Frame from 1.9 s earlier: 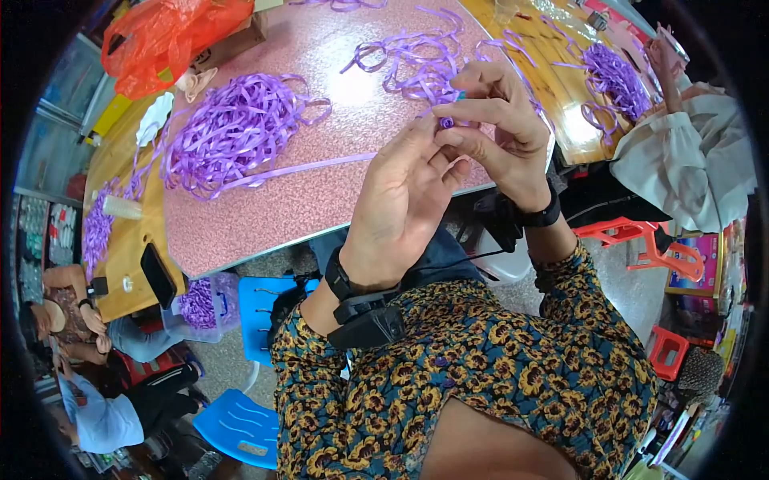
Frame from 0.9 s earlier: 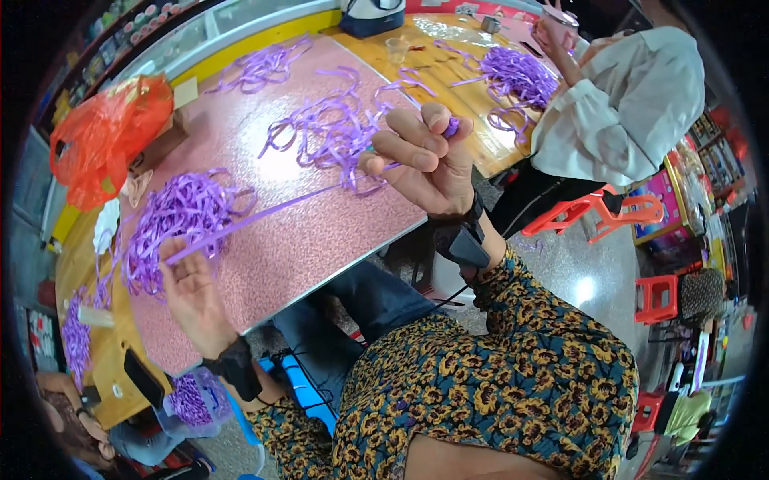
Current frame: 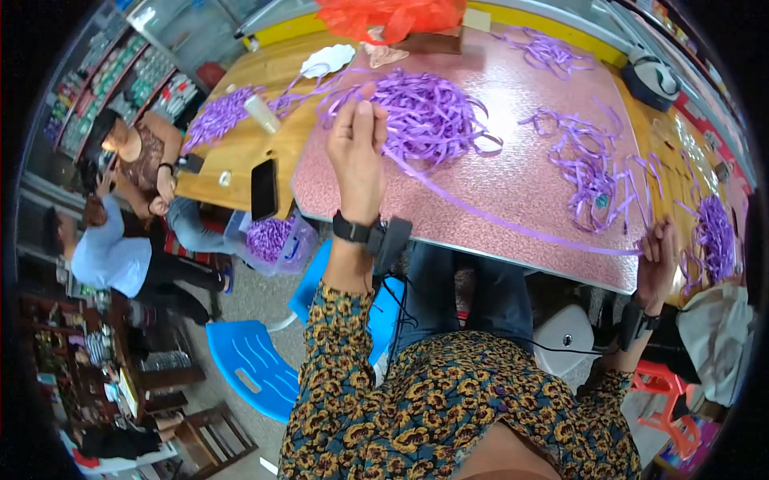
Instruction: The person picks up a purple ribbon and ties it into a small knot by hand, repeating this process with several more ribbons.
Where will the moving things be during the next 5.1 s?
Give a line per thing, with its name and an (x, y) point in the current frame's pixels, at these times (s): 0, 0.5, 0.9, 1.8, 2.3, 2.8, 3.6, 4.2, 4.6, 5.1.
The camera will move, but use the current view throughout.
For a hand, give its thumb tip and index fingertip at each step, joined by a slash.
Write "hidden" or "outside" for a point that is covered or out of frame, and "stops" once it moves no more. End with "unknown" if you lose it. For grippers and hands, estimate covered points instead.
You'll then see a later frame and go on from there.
purple satin ribbon: (505, 224) (561, 254) (598, 249) (605, 250) (622, 286) (636, 281) (640, 277) (644, 281) (640, 288) (630, 286)
left hand: (365, 106)/(375, 91) (564, 168)/(574, 154) (611, 205)/(615, 194) (624, 221)/(634, 209) (644, 232)/(651, 223) (649, 238)/(655, 226) (642, 246)/(647, 236) (650, 250)/(654, 238) (642, 264)/(640, 255) (643, 249)/(641, 239)
right hand: (670, 229)/(663, 212) (626, 205)/(621, 183) (640, 214)/(626, 193) (643, 234)/(643, 211) (677, 246)/(666, 228) (675, 243)/(665, 226) (657, 254)/(663, 239) (661, 257)/(671, 244) (658, 276)/(667, 258) (649, 257)/(656, 238)

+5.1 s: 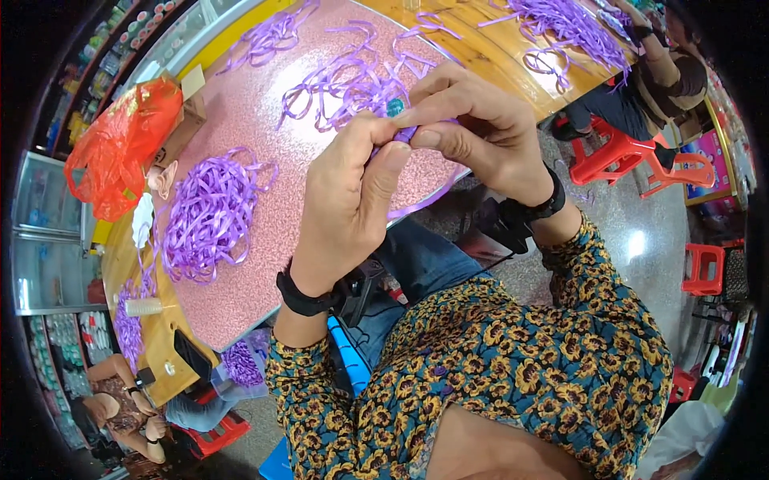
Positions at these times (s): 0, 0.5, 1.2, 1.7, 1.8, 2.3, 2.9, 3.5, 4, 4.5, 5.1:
purple satin ribbon: (430, 199) (418, 195) (421, 209) (402, 178) (399, 185) (401, 164) (396, 211) (401, 186) (394, 216) (360, 272) (354, 274)
left hand: (407, 148)/(400, 138) (415, 154)/(407, 141) (386, 144)/(372, 134) (385, 154)/(367, 136) (385, 155)/(367, 137) (395, 156)/(382, 148) (384, 169)/(376, 153) (387, 165)/(377, 147) (374, 151)/(363, 142) (338, 194)/(316, 174) (320, 197)/(299, 203)
right hand: (421, 148)/(404, 124) (436, 156)/(422, 135) (409, 123)/(387, 115) (393, 139)/(395, 127) (393, 137)/(395, 127) (394, 139)/(399, 134) (391, 132)/(388, 159) (392, 145)/(396, 139) (377, 119)/(379, 139) (343, 156)/(348, 183) (333, 185)/(325, 182)

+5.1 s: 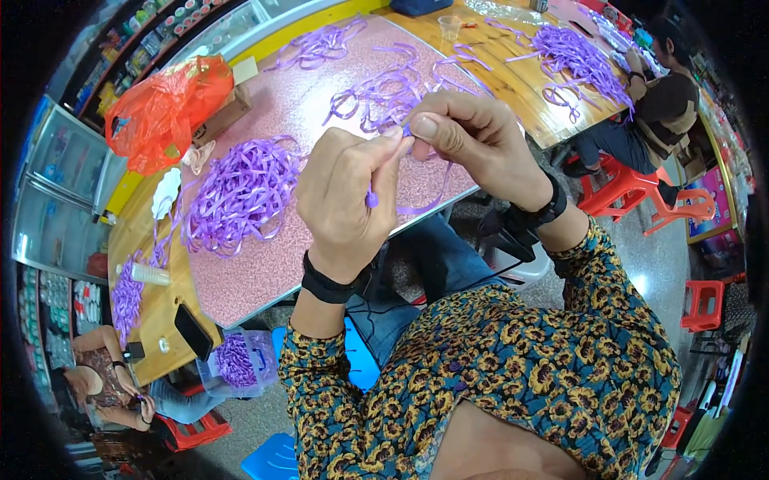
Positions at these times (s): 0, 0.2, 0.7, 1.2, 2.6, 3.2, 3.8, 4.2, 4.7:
purple satin ribbon: (421, 210) (423, 199) (431, 195) (451, 198) (537, 186) (519, 162) (500, 188) (515, 182) (516, 189)
left hand: (399, 147)/(393, 138) (405, 142)/(402, 127) (412, 128)/(418, 111) (453, 135)/(454, 119) (530, 147)/(536, 138) (514, 132)/(518, 127) (487, 89)/(499, 66) (501, 125)/(513, 112) (512, 129)/(510, 117)
right hand: (423, 129)/(408, 135) (431, 116)/(414, 123) (446, 109)/(427, 112) (484, 126)/(461, 134) (548, 148)/(540, 154) (536, 147)/(530, 145) (504, 148)/(491, 133) (521, 133)/(512, 122) (541, 127)/(531, 119)

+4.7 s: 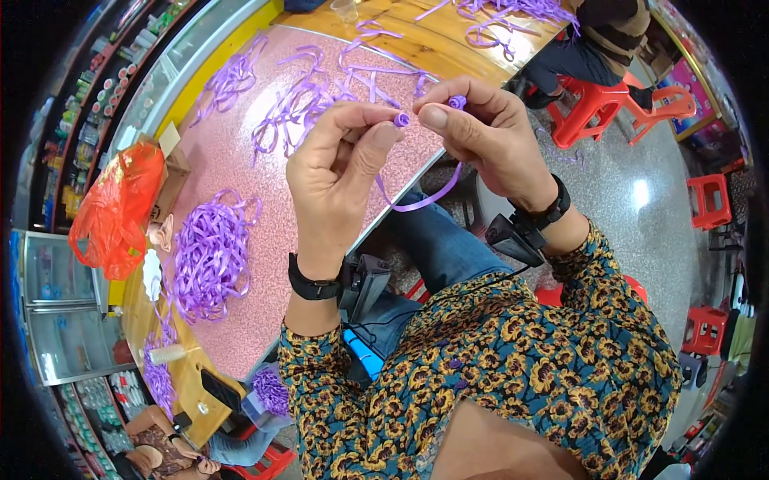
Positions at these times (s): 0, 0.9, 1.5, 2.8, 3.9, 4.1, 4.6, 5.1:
purple satin ribbon: (421, 204) (421, 201) (378, 208) (257, 315) (319, 245) (308, 218) (312, 227) (314, 226)
left hand: (390, 133)/(385, 117) (403, 131)/(398, 112) (314, 141)/(313, 119) (162, 250)/(144, 222) (229, 163)/(219, 163) (241, 160)/(228, 167) (243, 178)/(226, 160) (250, 174)/(232, 171)
right hand: (428, 113)/(416, 105) (422, 98)/(413, 101) (337, 136)/(322, 110) (161, 143)/(121, 165) (229, 136)/(202, 100) (245, 158)/(231, 141) (264, 165)/(250, 151) (268, 170)/(260, 156)

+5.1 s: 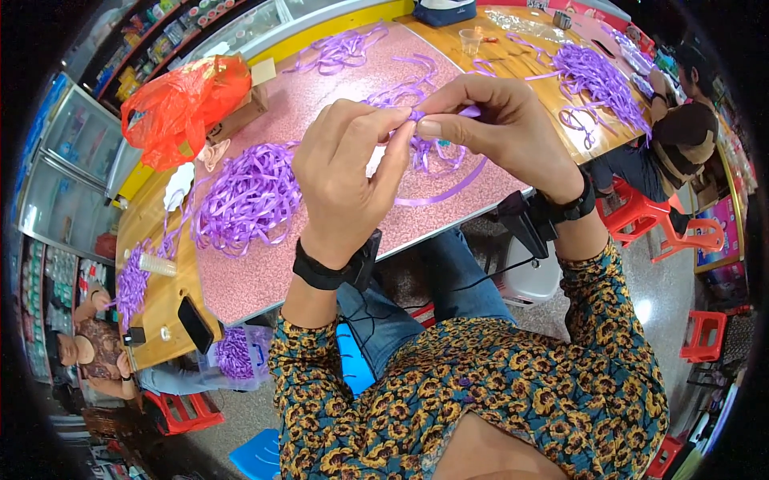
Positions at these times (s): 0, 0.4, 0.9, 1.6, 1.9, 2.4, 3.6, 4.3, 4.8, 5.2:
purple satin ribbon: (440, 198) (442, 200) (447, 197) (452, 202) (450, 212) (452, 212) (462, 211) (467, 205) (463, 209) (458, 207)
left hand: (403, 129)/(401, 116) (406, 130)/(402, 117) (412, 133)/(411, 118) (422, 135)/(416, 126) (426, 132)/(423, 122) (430, 134)/(428, 129) (443, 136)/(443, 126) (448, 141)/(448, 131) stops
right hand: (429, 135)/(421, 121) (432, 135)/(428, 118) (444, 132)/(438, 116) (451, 134)/(451, 124) (455, 135)/(453, 122) unknown

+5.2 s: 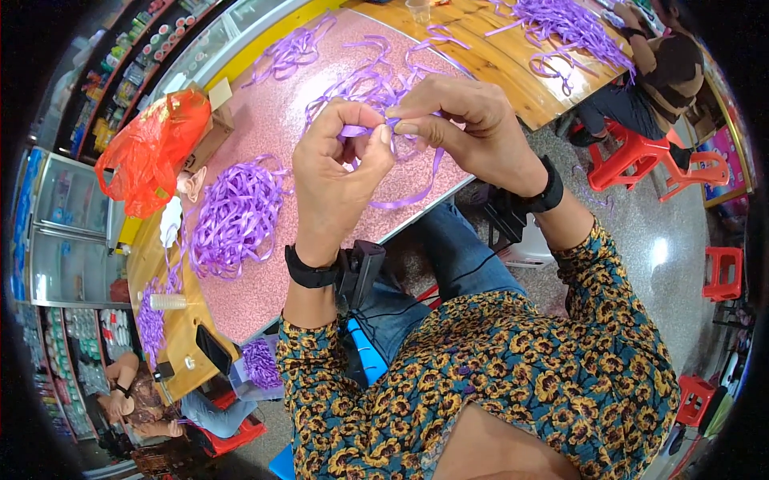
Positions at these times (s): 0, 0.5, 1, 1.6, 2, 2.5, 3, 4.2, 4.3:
purple satin ribbon: (411, 200) (423, 203) (427, 203) (425, 194) (416, 194) (421, 194) (422, 183) (432, 192) (433, 193)
left hand: (386, 132)/(378, 124) (387, 134)/(379, 125) (393, 131)/(385, 120) (390, 119)/(384, 110) (381, 111)/(385, 89) (384, 117)/(388, 93) (396, 114)/(396, 90) (400, 139)/(399, 122) (402, 141)/(403, 125)
right hand: (407, 128)/(396, 115) (406, 128)/(400, 123) (408, 122)/(410, 118) (407, 106)/(406, 109) (424, 98)/(413, 92) (421, 109)/(411, 91) (421, 111)/(414, 86) (432, 132)/(418, 116) (434, 136)/(422, 121)

